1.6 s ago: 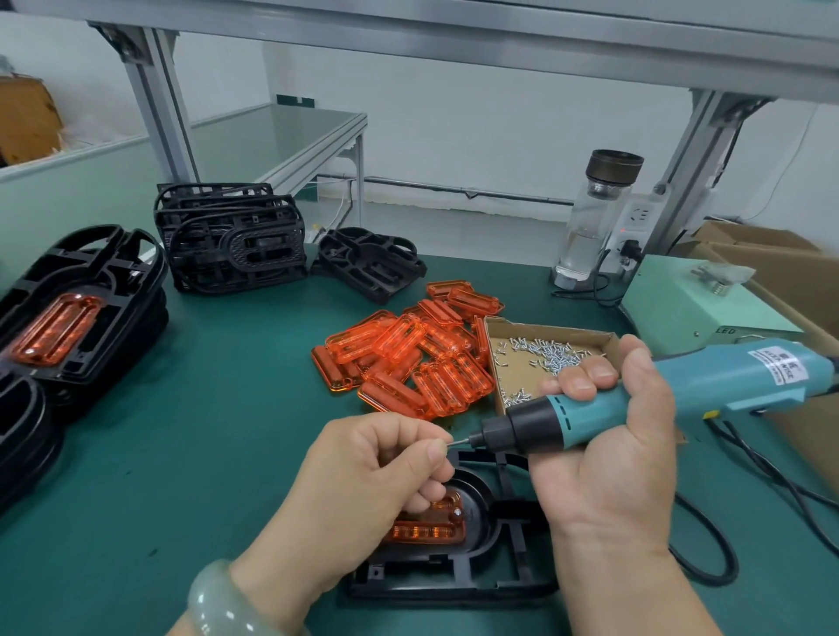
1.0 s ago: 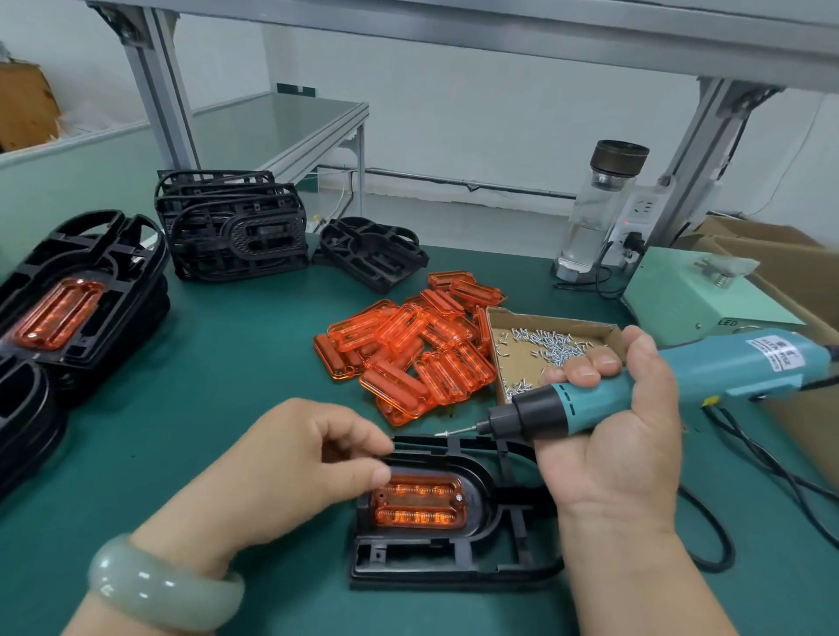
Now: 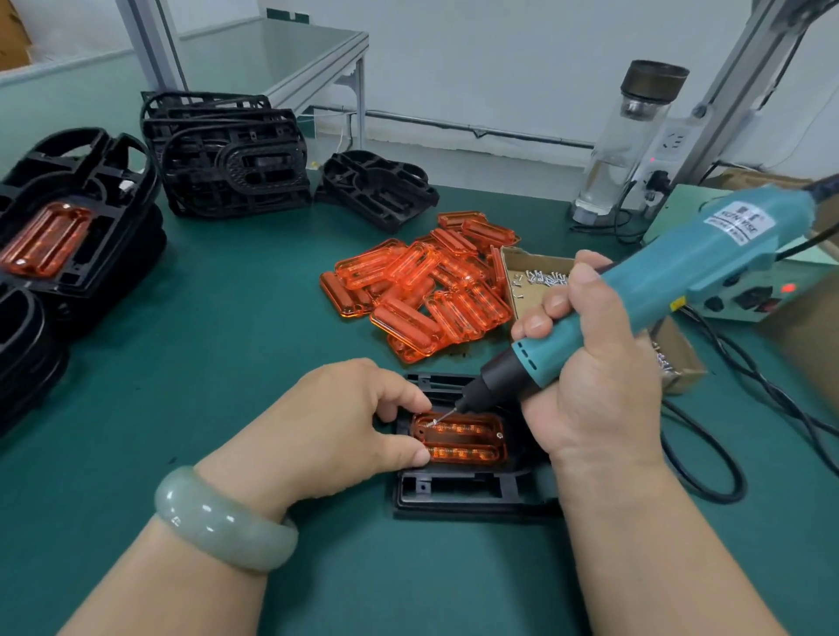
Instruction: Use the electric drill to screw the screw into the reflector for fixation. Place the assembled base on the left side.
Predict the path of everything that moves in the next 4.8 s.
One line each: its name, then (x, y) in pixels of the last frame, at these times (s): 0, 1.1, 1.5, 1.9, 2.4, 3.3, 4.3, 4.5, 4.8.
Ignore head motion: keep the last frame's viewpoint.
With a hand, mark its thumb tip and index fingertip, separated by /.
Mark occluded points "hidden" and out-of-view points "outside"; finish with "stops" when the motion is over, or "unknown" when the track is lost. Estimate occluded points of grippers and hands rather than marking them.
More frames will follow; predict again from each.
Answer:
teal electric screwdriver: (642, 288) (569, 202) (554, 198) (551, 205) (574, 217) (630, 237) (644, 240) (727, 247) (745, 271)
black base with orange reflector: (485, 449) (476, 455) (477, 455) (475, 454) (478, 455) (485, 458) (489, 455) (497, 456) (508, 454)
left hand: (433, 456)/(436, 408) (442, 455)/(432, 417) (443, 454)/(418, 428) (443, 452)/(415, 434) (442, 454)/(425, 420) (445, 454)/(438, 407) (450, 448)/(441, 399) (451, 451)/(444, 400) (445, 430)/(445, 417)
right hand: (565, 271)/(575, 262) (452, 262)/(454, 226) (433, 267)/(442, 241) (427, 277)/(427, 223) (448, 285)/(459, 255) (498, 283)/(496, 244) (488, 313)/(498, 235) (626, 247)/(612, 192) (654, 236)/(656, 216)

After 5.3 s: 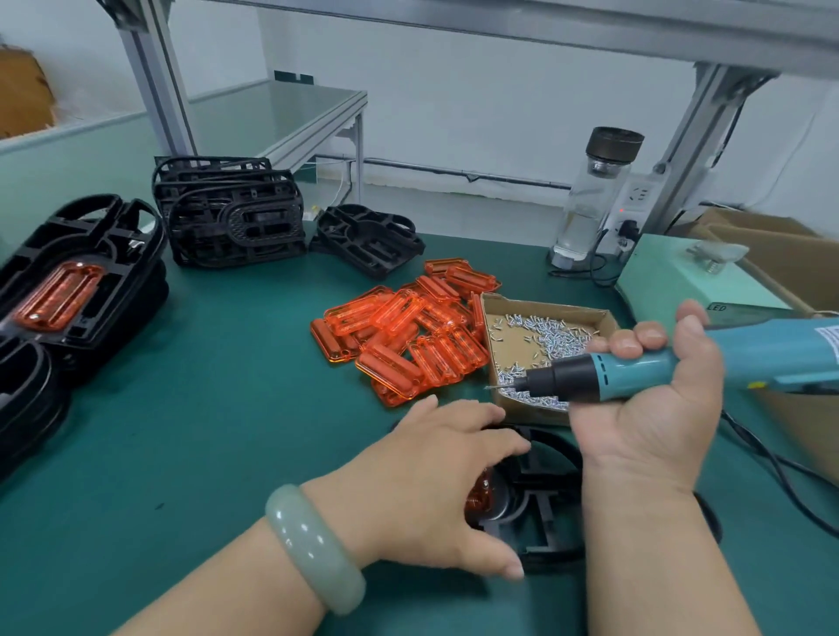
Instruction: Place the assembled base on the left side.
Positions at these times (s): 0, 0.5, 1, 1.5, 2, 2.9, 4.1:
teal electric screwdriver: (714, 361) (699, 369) (677, 360) (668, 360) (644, 364) (621, 361) (642, 365)
black base with orange reflector: (492, 498) (388, 420) (220, 376) (189, 356) (164, 358) (171, 350) (171, 350)
black plastic base: (370, 237) (370, 237) (370, 237) (370, 237) (370, 237) (369, 234) (355, 262)
left hand: (526, 561)/(539, 425) (418, 490)/(426, 373) (281, 365)/(239, 320) (246, 333)/(221, 310) (267, 312)/(253, 282) (378, 260)/(361, 273) (313, 288)/(326, 262)
right hand: (670, 316)/(686, 311) (684, 319)/(696, 320) (639, 319)/(654, 313) (626, 321)/(640, 312) (609, 325)/(619, 316) (593, 328)/(596, 318) (604, 324)/(616, 329)

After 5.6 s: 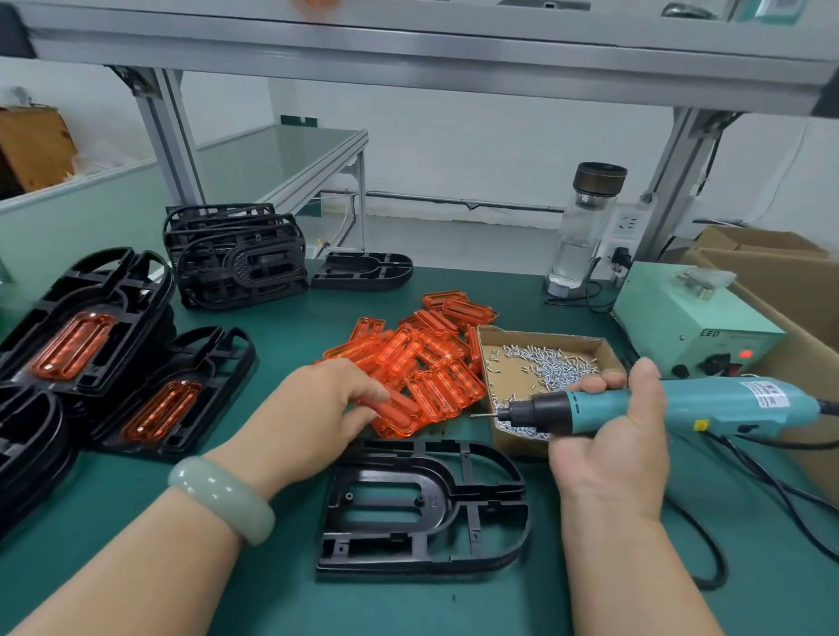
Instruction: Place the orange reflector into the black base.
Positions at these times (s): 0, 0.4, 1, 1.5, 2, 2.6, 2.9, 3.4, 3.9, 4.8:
teal electric screwdriver: (669, 409) (665, 407) (656, 406) (655, 407) (653, 408) (646, 403) (643, 403) (656, 400) stops
orange reflector: (392, 408) (389, 391) (403, 404) (402, 428) (381, 492) (381, 500) (385, 500) (413, 497) stops
left hand: (374, 408)/(392, 392) (375, 388)/(389, 371) (378, 399)/(408, 406) (384, 412)/(406, 420) (383, 451)/(385, 459) (390, 488)/(375, 483) (398, 492)/(384, 490) (449, 406)/(455, 406) (515, 405)/(528, 399) (441, 385)/(458, 397)
right hand: (633, 355)/(636, 371) (636, 355)/(633, 370) (625, 354)/(622, 370) (625, 355)/(625, 371) (622, 354)/(622, 370) (616, 353)/(616, 370) (614, 352)/(615, 369) (618, 354)/(628, 362) stops

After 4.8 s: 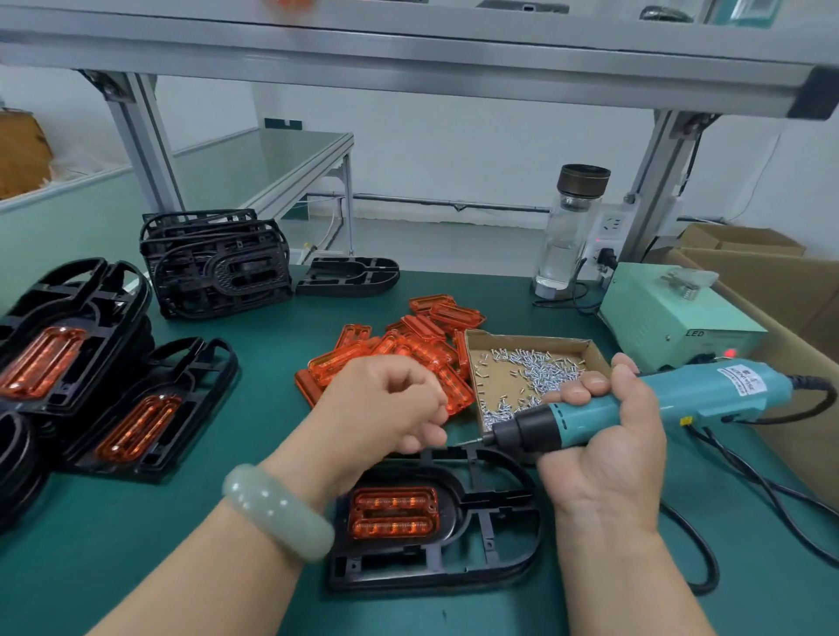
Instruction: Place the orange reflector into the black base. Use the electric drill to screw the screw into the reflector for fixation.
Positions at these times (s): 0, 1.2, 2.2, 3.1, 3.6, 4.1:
teal electric screwdriver: (645, 401) (626, 409) (635, 410) (640, 409) (631, 389) (622, 372)
black plastic base: (434, 519) (434, 519) (434, 519) (434, 519) (434, 524) (447, 531)
orange reflector: (393, 513) (393, 513) (393, 513) (393, 513) (404, 516) (421, 522)
small silver screw: (442, 409) (448, 442) (452, 437) (441, 442) (450, 477) (448, 506)
left hand: (428, 395)/(446, 407) (432, 442)/(450, 457) (442, 435)/(452, 441) (411, 442)/(414, 431) (413, 501)/(434, 480) (423, 506)/(445, 490)
right hand: (605, 360)/(620, 362) (596, 366)/(602, 357) (603, 362)/(613, 363) (599, 361)/(611, 361) (573, 358)/(590, 356) (547, 361)/(561, 350)

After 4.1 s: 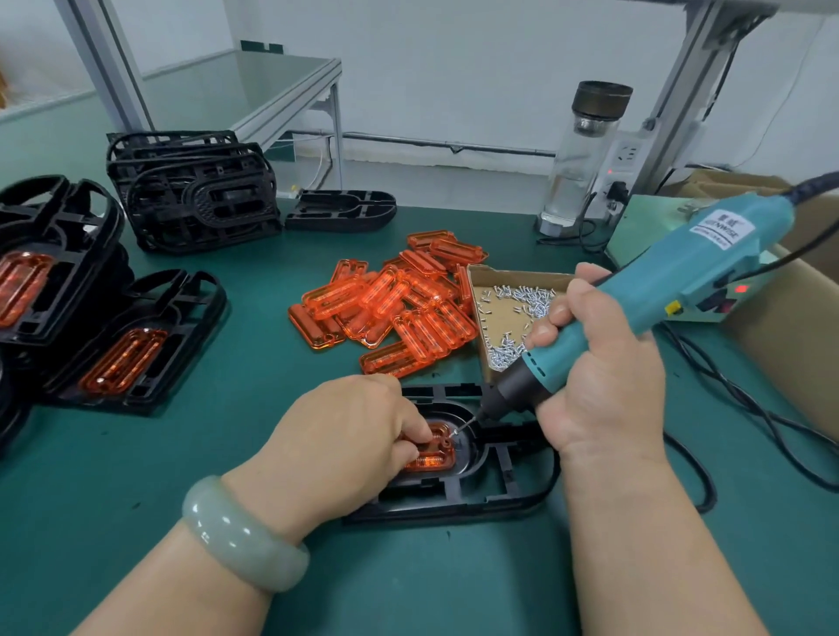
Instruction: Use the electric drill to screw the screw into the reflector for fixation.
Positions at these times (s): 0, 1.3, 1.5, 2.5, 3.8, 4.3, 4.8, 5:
teal electric screwdriver: (642, 295) (558, 224) (568, 227) (615, 265) (656, 286) (658, 287) (670, 288) (671, 289)
left hand: (426, 434)/(448, 419) (432, 430)/(446, 420) (430, 430)/(443, 420) (427, 430)/(443, 414) (504, 342)/(513, 346) (509, 324)/(501, 340) (510, 325)/(530, 333) (527, 316)/(535, 327)
right hand: (560, 286)/(577, 273) (468, 282)/(465, 239) (471, 283)/(478, 256) (515, 290)/(525, 266) (579, 282)/(580, 260) (582, 281)/(583, 261) (594, 279)/(596, 256) (596, 280)/(599, 258)

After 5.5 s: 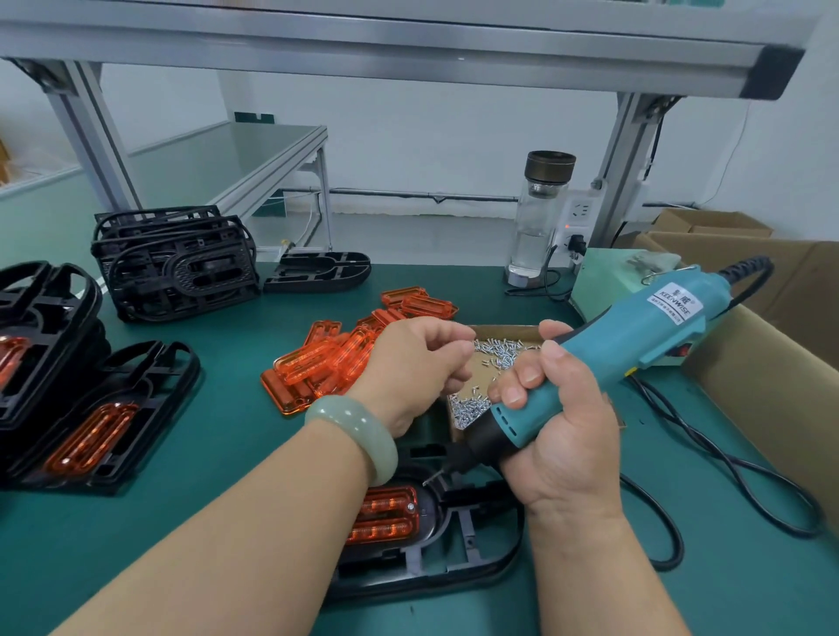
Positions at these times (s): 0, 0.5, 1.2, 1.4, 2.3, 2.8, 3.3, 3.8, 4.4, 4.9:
teal electric screwdriver: (600, 354) (592, 366) (578, 396) (571, 397) (564, 396) (573, 394) (566, 395) (578, 398) (562, 389) (550, 373)
orange reflector: (381, 515) (381, 515) (381, 515) (381, 515) (381, 515) (381, 515) (381, 515) (381, 515) (378, 517) (404, 517)
small silver screw: (472, 342) (383, 380) (364, 427) (365, 435) (383, 438) (384, 442) (383, 444) (383, 442) (372, 468) (364, 503)
left hand: (466, 344)/(472, 341) (381, 386)/(392, 379) (363, 441)/(376, 427) (368, 443)/(381, 433) (378, 446)/(394, 450) (374, 441)/(388, 448) (373, 437)/(382, 467) (378, 451)/(380, 435) (349, 532)/(351, 481) (384, 536)/(376, 478)
right hand: (535, 345)/(540, 327) (537, 346)/(541, 332) (568, 347)/(561, 348) (563, 349)/(556, 351) (551, 349)/(548, 352) (546, 344)/(549, 352) (538, 349)/(543, 355) (551, 346)/(553, 357) (517, 348)/(529, 348) (484, 355)/(493, 347)

